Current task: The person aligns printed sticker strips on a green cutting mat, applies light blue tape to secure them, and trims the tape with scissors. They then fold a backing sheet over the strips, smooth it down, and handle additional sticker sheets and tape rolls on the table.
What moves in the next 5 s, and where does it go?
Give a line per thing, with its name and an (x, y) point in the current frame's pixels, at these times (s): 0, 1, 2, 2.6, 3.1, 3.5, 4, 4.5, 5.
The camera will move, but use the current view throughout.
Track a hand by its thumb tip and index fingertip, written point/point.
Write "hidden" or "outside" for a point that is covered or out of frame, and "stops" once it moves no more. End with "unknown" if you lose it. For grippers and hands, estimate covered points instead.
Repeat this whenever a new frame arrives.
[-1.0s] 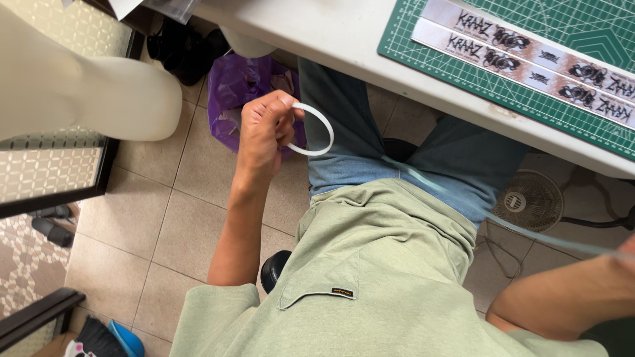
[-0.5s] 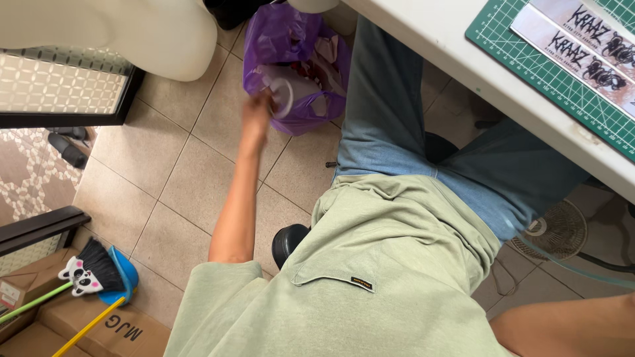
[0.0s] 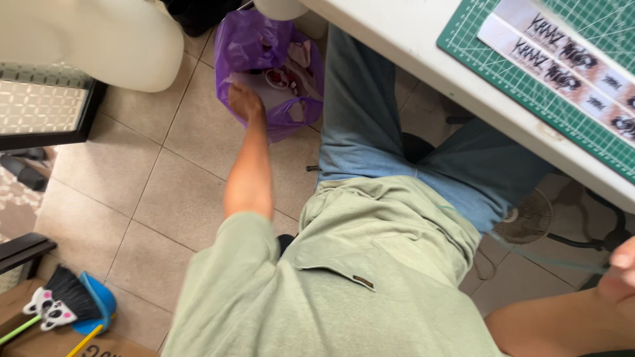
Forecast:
light blue tape strip: hidden (538, 189) (461, 130) (454, 129) (443, 129) (441, 124) (473, 122) (477, 123) (479, 123)
left hand: (238, 59)/(245, 70) (464, 227)/(479, 212) (456, 100)/(463, 100) (453, 92)/(459, 91) (446, 76)/(461, 75) (444, 72)/(457, 62) (463, 93)/(474, 72) (479, 111)/(490, 92) (476, 115)/(487, 96)

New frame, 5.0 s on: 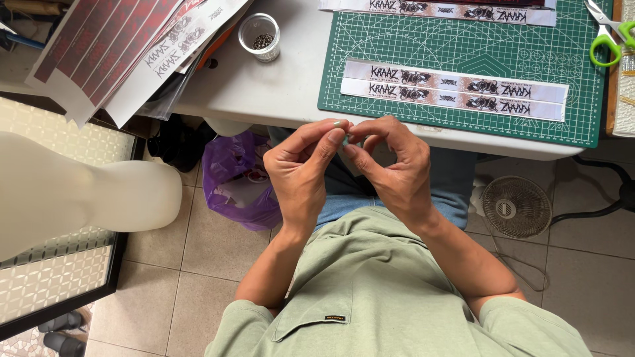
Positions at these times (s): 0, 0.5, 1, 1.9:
left hand: (337, 136)/(338, 122) (322, 129)/(324, 117) (330, 130)/(330, 120) (319, 128)/(323, 111)
right hand: (347, 150)/(354, 134) (347, 155)/(348, 141) (354, 151)/(349, 143) (351, 166)/(343, 158)

